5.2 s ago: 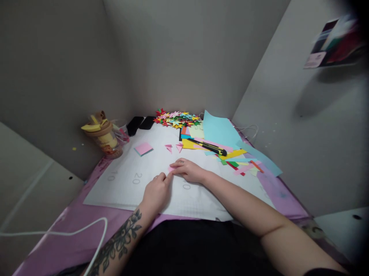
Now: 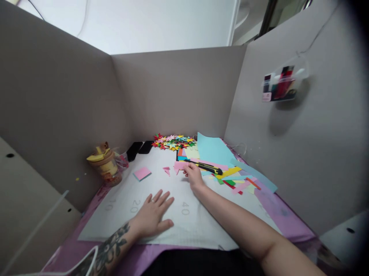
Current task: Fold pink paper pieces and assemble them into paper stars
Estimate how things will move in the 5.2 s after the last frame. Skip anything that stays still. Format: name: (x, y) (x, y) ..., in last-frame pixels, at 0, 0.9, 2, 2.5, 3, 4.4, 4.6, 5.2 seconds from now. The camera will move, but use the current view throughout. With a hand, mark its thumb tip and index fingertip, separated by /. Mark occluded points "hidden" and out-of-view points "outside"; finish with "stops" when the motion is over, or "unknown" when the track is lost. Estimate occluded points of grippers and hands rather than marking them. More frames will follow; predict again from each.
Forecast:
pink paper square: (181, 166) (178, 170) (176, 175) (174, 175) (174, 174) (176, 185) stops
left hand: (171, 222)/(174, 198) (184, 181)/(185, 180) (174, 182)/(174, 180) (174, 181)/(172, 178) (174, 180)/(173, 177) (171, 187)/(176, 184) (172, 193)/(178, 192) (173, 194)/(180, 192)

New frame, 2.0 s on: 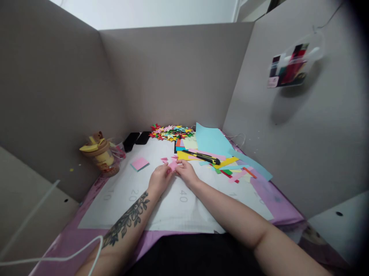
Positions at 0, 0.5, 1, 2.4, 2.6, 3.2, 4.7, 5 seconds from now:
pink paper square: (173, 165) (171, 166) (172, 164) (173, 175) (173, 173) stops
left hand: (172, 172)/(172, 171) (171, 171)/(169, 168) (172, 170)/(170, 167) (168, 177)/(174, 174) (169, 182)/(175, 182) stops
right hand: (175, 169)/(175, 164) (174, 165)/(174, 162) (174, 163)/(174, 164) (180, 177)/(177, 180) (182, 174)/(177, 176) (179, 174)/(178, 176) (176, 171)/(177, 173) (176, 171)/(177, 173)

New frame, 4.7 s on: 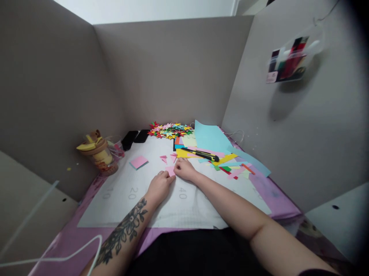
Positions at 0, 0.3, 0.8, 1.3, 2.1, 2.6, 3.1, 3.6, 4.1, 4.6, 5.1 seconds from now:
left hand: (171, 181)/(176, 180) (170, 182)/(175, 180) (171, 181)/(174, 180) (171, 181)/(175, 180) (169, 181)/(175, 180) (164, 175)/(169, 174) (167, 177)/(169, 178) (166, 174)/(166, 176) (166, 173)/(165, 176) (165, 173)/(166, 172) (161, 173)/(165, 172)
right hand: (175, 168)/(176, 171) (175, 169)/(176, 171) (176, 169)/(176, 166) (177, 169)/(176, 167) (183, 167)/(177, 169) (180, 173)/(173, 176) (175, 175)/(170, 177) (177, 178)/(171, 182) (177, 178)/(170, 182) (174, 180)/(165, 180) (171, 180)/(168, 182)

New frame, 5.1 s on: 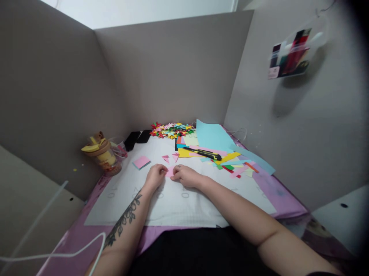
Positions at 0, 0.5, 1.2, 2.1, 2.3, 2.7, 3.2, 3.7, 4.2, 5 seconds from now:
pink paper square: (170, 173) (171, 173) (176, 175) (174, 162) (172, 162) (172, 172) stops
left hand: (163, 172)/(167, 171) (164, 172)/(167, 171) (173, 170)/(171, 167) (170, 169)/(171, 165) (169, 168)/(170, 164) (169, 173)/(173, 172) (170, 179)/(178, 180) (169, 182)/(178, 184) (172, 181)/(180, 177) (172, 181)/(179, 179)
right hand: (174, 179)/(171, 181) (181, 175)/(177, 179) (177, 170)/(173, 159) (180, 165)/(180, 154) (177, 169)/(173, 165) (176, 173)/(173, 174) (180, 174)/(177, 174) (177, 171)/(178, 172) stops

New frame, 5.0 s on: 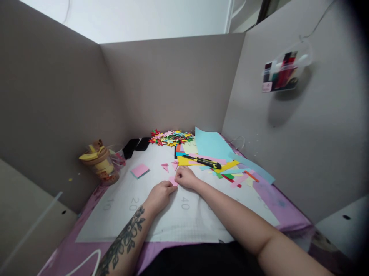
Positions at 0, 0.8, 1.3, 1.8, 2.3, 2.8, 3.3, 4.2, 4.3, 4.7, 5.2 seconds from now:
left hand: (172, 191)/(179, 189) (174, 194)/(177, 194) (169, 193)/(175, 194) (164, 186)/(170, 184) (163, 185)/(169, 176) (168, 186)/(172, 187) (168, 186)/(172, 188) (170, 184)/(170, 187) stops
right hand: (177, 179)/(177, 180) (178, 175)/(181, 171) (183, 187)/(175, 189) (181, 192)/(176, 193) (183, 190)/(174, 191) (181, 189)/(171, 187) (183, 189)/(173, 187) (181, 191)/(173, 193) stops

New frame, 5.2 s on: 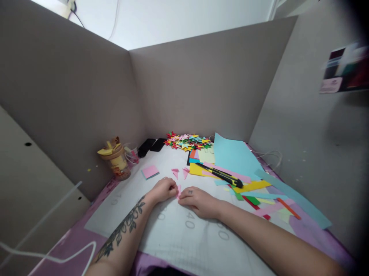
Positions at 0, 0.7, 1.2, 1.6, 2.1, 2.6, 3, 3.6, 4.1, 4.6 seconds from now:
pink paper square: (179, 192) (179, 193) (177, 191) (176, 191) (179, 192) (183, 185) (180, 186) (183, 189) stops
left hand: (175, 191)/(176, 193) (176, 191)/(176, 192) (173, 185)/(170, 184) (172, 184)/(170, 184) (176, 191)/(175, 190) (181, 187)/(179, 189) (182, 189)/(180, 183) (180, 189)/(180, 191) (179, 189)/(180, 189) (181, 191)/(180, 186)
right hand: (187, 205)/(178, 206) (188, 205)/(179, 206) (187, 207)/(179, 208) (187, 208)/(180, 211) (189, 210)/(183, 214) (186, 190)/(188, 194) (186, 191)/(187, 196) (192, 188)/(189, 189) (190, 189)/(189, 192) (189, 189)/(187, 191)

